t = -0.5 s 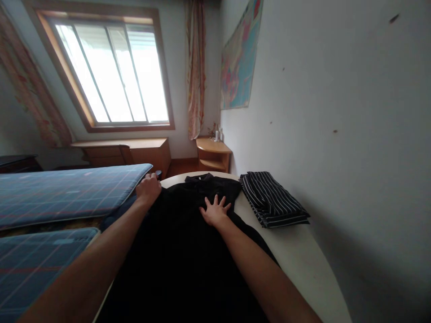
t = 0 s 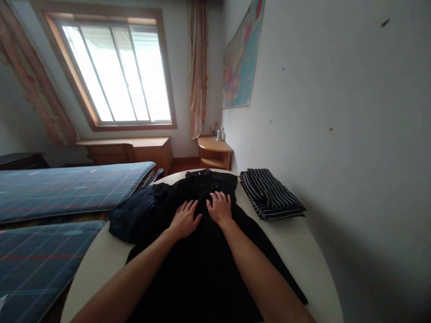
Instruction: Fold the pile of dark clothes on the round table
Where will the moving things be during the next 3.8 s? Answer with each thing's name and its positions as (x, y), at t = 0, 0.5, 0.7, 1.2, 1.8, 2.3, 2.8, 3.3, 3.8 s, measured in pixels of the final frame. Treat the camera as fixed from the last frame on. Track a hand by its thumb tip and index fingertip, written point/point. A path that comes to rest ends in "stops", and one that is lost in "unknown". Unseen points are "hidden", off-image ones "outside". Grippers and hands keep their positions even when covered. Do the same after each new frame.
black polo shirt: (202, 240) (206, 252) (207, 252) (206, 253) (199, 260) (200, 251) (197, 236) (196, 234) (194, 233)
left hand: (201, 215)/(197, 202) (204, 231)/(201, 215) (199, 225)/(197, 214) (186, 222)/(187, 215) (186, 229)/(183, 223) (188, 210)/(187, 204) (178, 185)/(176, 188) (182, 188)/(181, 186) (180, 186)/(177, 185)
right hand: (208, 200)/(210, 194) (210, 222)/(213, 210) (217, 221)/(219, 212) (215, 224)/(216, 222) (196, 263)/(200, 233) (207, 230)/(211, 213) (208, 206)/(213, 203) stops

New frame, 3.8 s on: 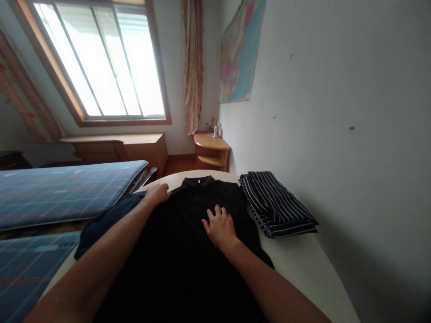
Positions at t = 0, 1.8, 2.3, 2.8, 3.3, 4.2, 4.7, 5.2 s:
black polo shirt: (187, 251) (187, 258) (187, 272) (194, 279) (193, 269) (193, 265) stops
left hand: (171, 193)/(168, 191) (134, 197)/(135, 184) (165, 218)/(170, 205) (181, 230)/(181, 215) (190, 236)/(189, 219) (190, 237)/(190, 220) (190, 236)/(190, 220) (192, 242)/(196, 222)
right hand: (203, 219)/(208, 211) (203, 216)/(206, 206) (168, 272)/(171, 253) outside (203, 232)/(201, 225) (225, 196)/(227, 193) (213, 212)/(217, 200) (209, 223)/(212, 206)

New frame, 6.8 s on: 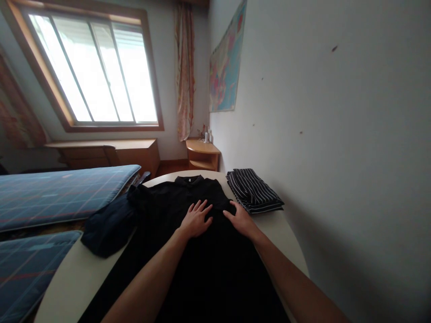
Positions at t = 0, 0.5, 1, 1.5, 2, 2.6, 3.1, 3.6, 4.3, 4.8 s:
black polo shirt: (190, 247) (187, 245) (185, 244) (183, 246) (182, 246) (182, 247) (187, 244) (187, 244) (181, 251) (179, 251)
left hand: (212, 219)/(213, 206) (206, 204)/(207, 197) (202, 207)/(201, 202) (191, 204)/(192, 201) (190, 205)/(191, 202) (193, 213)/(196, 205) (199, 208)/(198, 197) (198, 220)/(206, 213) (205, 291)/(224, 288) outside/(238, 300)
right hand: (225, 211)/(229, 201) (218, 208)/(219, 196) (206, 227)/(204, 211) (198, 248)/(198, 229) (192, 266)/(192, 246) (188, 250)/(194, 230) (202, 227)/(204, 216) (218, 242)/(220, 244) (212, 224)/(210, 220) (214, 224)/(212, 222)

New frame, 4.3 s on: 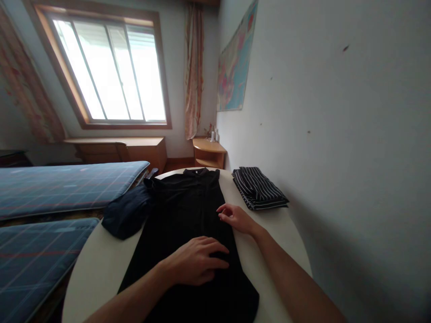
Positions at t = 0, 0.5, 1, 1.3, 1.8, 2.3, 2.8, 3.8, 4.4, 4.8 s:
black polo shirt: (190, 238) (189, 237) (190, 240) (192, 241) (191, 240) (192, 240) (193, 240) (198, 244) (193, 233) (193, 233)
left hand: (212, 272)/(229, 271) (236, 316)/(242, 281) (245, 322)/(240, 297) (242, 315)/(239, 300) (257, 316)/(256, 308) (244, 310)/(241, 299) (237, 286)/(244, 264) (216, 216)/(220, 211) (214, 213)/(217, 204) (213, 211)/(217, 203)
right hand: (219, 216)/(217, 213) (220, 217)/(218, 215) (221, 217)/(219, 215) (221, 217)/(219, 216) (222, 217)/(218, 213) (221, 220)/(217, 213) (220, 220)/(216, 213) (221, 213)/(215, 209) (221, 182)/(224, 179) (220, 182)/(225, 174)

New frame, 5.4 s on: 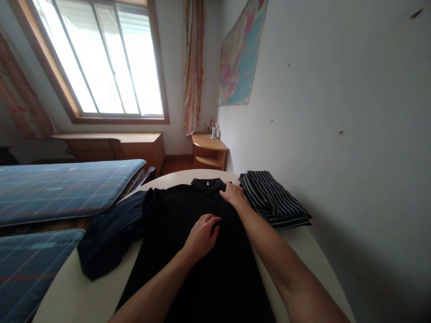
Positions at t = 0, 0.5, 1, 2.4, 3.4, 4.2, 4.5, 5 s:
black polo shirt: (195, 256) (193, 254) (194, 252) (196, 254) (224, 259) (217, 259) (219, 263) (220, 268)
left hand: (218, 227)/(222, 220) (216, 228)/(221, 220) (218, 229)/(223, 220) (219, 232)/(221, 218) (234, 219)/(234, 208) (163, 203)/(166, 194) (164, 199)/(160, 186) (180, 221)/(195, 201)
right hand: (222, 190)/(226, 185) (215, 190)/(220, 185) (229, 186)/(226, 180) (218, 195)/(219, 191) (234, 232)/(237, 216) (224, 233)/(231, 217) (199, 289)/(199, 246) (204, 253)/(201, 254)

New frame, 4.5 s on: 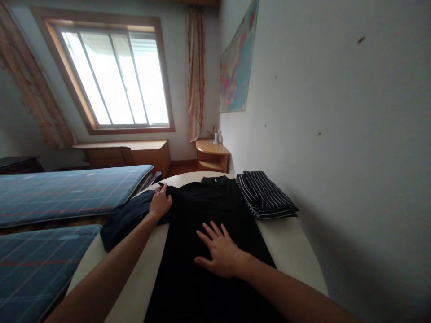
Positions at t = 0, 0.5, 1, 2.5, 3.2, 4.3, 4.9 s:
black polo shirt: (214, 247) (214, 249) (212, 244) (212, 234) (212, 233) (217, 234) (227, 236)
left hand: (169, 195)/(166, 184) (182, 212)/(195, 196) (174, 216)/(180, 206) (175, 213)/(180, 212) (177, 211)/(178, 210) (190, 214)/(191, 216) (213, 217)/(214, 216)
right hand: (196, 261)/(197, 232) (200, 233)/(198, 236) (204, 205)/(205, 201) (190, 186)/(193, 181) (190, 186)/(194, 181) (188, 197)/(189, 195) (209, 191)/(208, 181)

